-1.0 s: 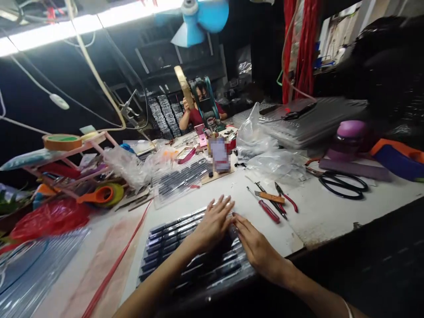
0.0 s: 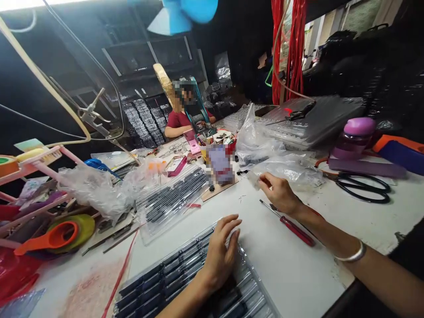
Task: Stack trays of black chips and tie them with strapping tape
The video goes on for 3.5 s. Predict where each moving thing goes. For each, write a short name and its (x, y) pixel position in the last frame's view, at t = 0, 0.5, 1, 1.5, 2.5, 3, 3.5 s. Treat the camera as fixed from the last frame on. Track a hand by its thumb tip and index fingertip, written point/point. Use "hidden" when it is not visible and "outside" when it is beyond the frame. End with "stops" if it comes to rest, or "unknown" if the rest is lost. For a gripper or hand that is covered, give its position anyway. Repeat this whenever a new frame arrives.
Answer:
small white paper label: (254, 179) (236, 223) (238, 222) (240, 231) (249, 233) (246, 230) (243, 227)
red-handled pliers: (308, 208) (308, 208) (308, 208) (308, 208) (300, 199) stops
orange utility knife: (293, 210) (293, 210) (293, 210) (293, 210) (287, 207) (295, 190) (295, 190)
left hand: (237, 232)/(243, 221) (237, 225)/(235, 230) (238, 225)/(236, 225) (233, 223)/(228, 210) (245, 232)/(244, 238) (241, 230)/(243, 232) (243, 232)/(240, 228)
right hand: (259, 182)/(256, 183) (240, 220)/(240, 222) (242, 217)/(241, 216) (246, 226)/(238, 212) (299, 210)/(297, 207) (293, 212)/(297, 214) (293, 215)/(294, 215)

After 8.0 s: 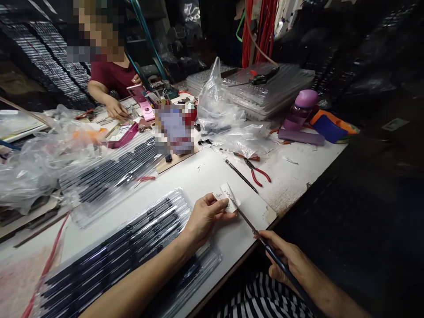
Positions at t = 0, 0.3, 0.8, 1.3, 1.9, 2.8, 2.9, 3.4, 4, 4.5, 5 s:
small white paper label: (227, 198) (228, 198) (230, 200) (234, 205) (235, 211) (219, 200) (221, 200) (225, 205) (230, 208) (229, 208) (237, 215)
large black-handled scissors: (263, 241) (264, 242) (265, 244) (267, 246) (265, 247) (274, 227) (277, 224) (283, 217) (234, 168) (240, 172) (292, 161)
left hand: (231, 200)/(229, 201) (232, 200)/(229, 200) (235, 203)/(232, 203) (239, 207)/(236, 210) (242, 209)/(238, 213) (221, 192)/(217, 198) (222, 193)/(221, 198) (227, 196)/(229, 199) (233, 200)/(233, 205) (236, 204)/(231, 207) (236, 217)/(237, 220)
right hand: (264, 263)/(256, 236) (265, 268)/(258, 237) (265, 261)/(256, 240) (266, 262)/(256, 240) (261, 263)/(253, 245) (269, 233)/(260, 216) (274, 235)/(264, 213) (291, 232)/(276, 210) (237, 170)/(236, 166) (242, 174)/(237, 164) (295, 163)/(292, 157)

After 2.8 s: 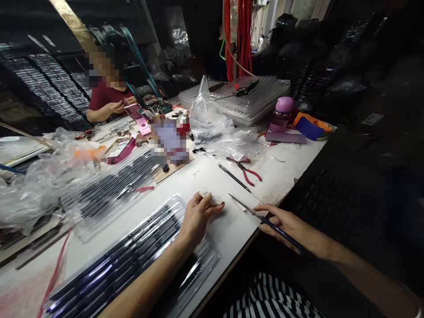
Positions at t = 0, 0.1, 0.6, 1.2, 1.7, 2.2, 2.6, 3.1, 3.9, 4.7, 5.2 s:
small white paper label: (213, 201) (215, 200) (220, 204) (223, 206) (221, 206) (229, 214) (236, 219) (218, 203) (218, 205) (222, 197) (222, 197)
large black-handled scissors: (264, 220) (267, 217) (273, 210) (226, 171) (232, 174) (278, 159) (275, 158) stops
left hand: (214, 192)/(211, 199) (215, 193)/(215, 198) (220, 195)/(222, 199) (225, 198)/(226, 204) (228, 202)/(225, 206) (230, 214)/(231, 217) (235, 219)/(240, 218) (213, 210)/(213, 202) (210, 209)/(212, 198) (227, 230)/(225, 212) (225, 229)/(225, 211)
right hand: (259, 224)/(252, 212) (263, 225)/(255, 209) (279, 223)/(265, 204) (229, 173)/(228, 169) (233, 175)/(229, 167) (280, 161)/(278, 156) (254, 168)/(248, 167) (221, 206)/(216, 191) (230, 200)/(228, 192) (232, 164)/(227, 162) (226, 166)/(229, 165)

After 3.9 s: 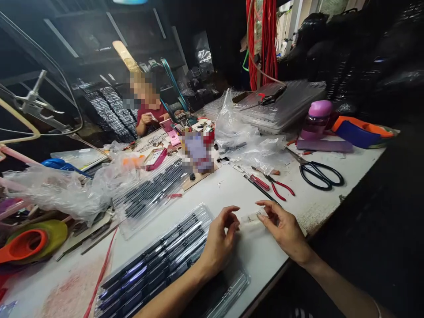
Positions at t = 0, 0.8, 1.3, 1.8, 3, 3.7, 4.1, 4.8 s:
small white paper label: (248, 220) (251, 212) stops
black pen: (261, 190) (261, 190) (261, 190) (261, 190) (261, 190) (261, 190) (261, 190) (287, 194)
orange utility knife: (272, 172) hidden hidden hidden (260, 170) (261, 169) (265, 171) (265, 171)
left hand: (239, 223)/(241, 211) (257, 249)/(254, 228) (256, 247)/(254, 227) (254, 246)/(252, 226) (253, 242)/(249, 221) stops
right hand: (260, 216)/(257, 205) (260, 174)/(254, 172) (253, 176)/(256, 176) (253, 173)/(259, 176) (255, 178)/(260, 177) (264, 173)/(266, 175) (259, 178)/(261, 175) (277, 199)/(285, 198)

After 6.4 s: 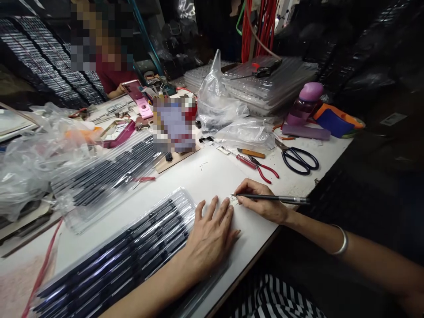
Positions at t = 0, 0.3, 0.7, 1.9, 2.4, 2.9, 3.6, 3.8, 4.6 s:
black pen: (272, 198) (266, 187) (274, 195) hidden hidden hidden (286, 182) (278, 193) (270, 194)

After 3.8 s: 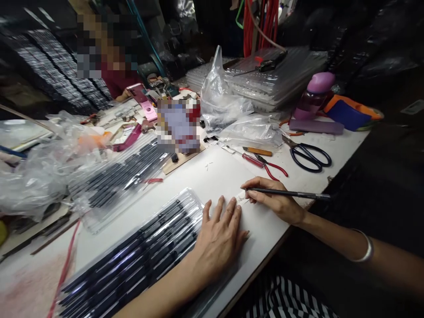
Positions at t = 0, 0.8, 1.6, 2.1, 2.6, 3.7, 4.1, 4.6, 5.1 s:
black pen: (288, 193) (280, 194) (279, 199) (281, 194) (274, 174) (273, 196) (273, 198) (273, 198) (270, 190)
right hand: (250, 192)/(244, 188) (245, 197)/(243, 194) (242, 197)/(239, 196) (246, 193)/(245, 191) (244, 186)/(250, 191) (244, 202)/(249, 207) (245, 206)/(249, 210) (242, 203)/(246, 208) (243, 201)/(249, 205)

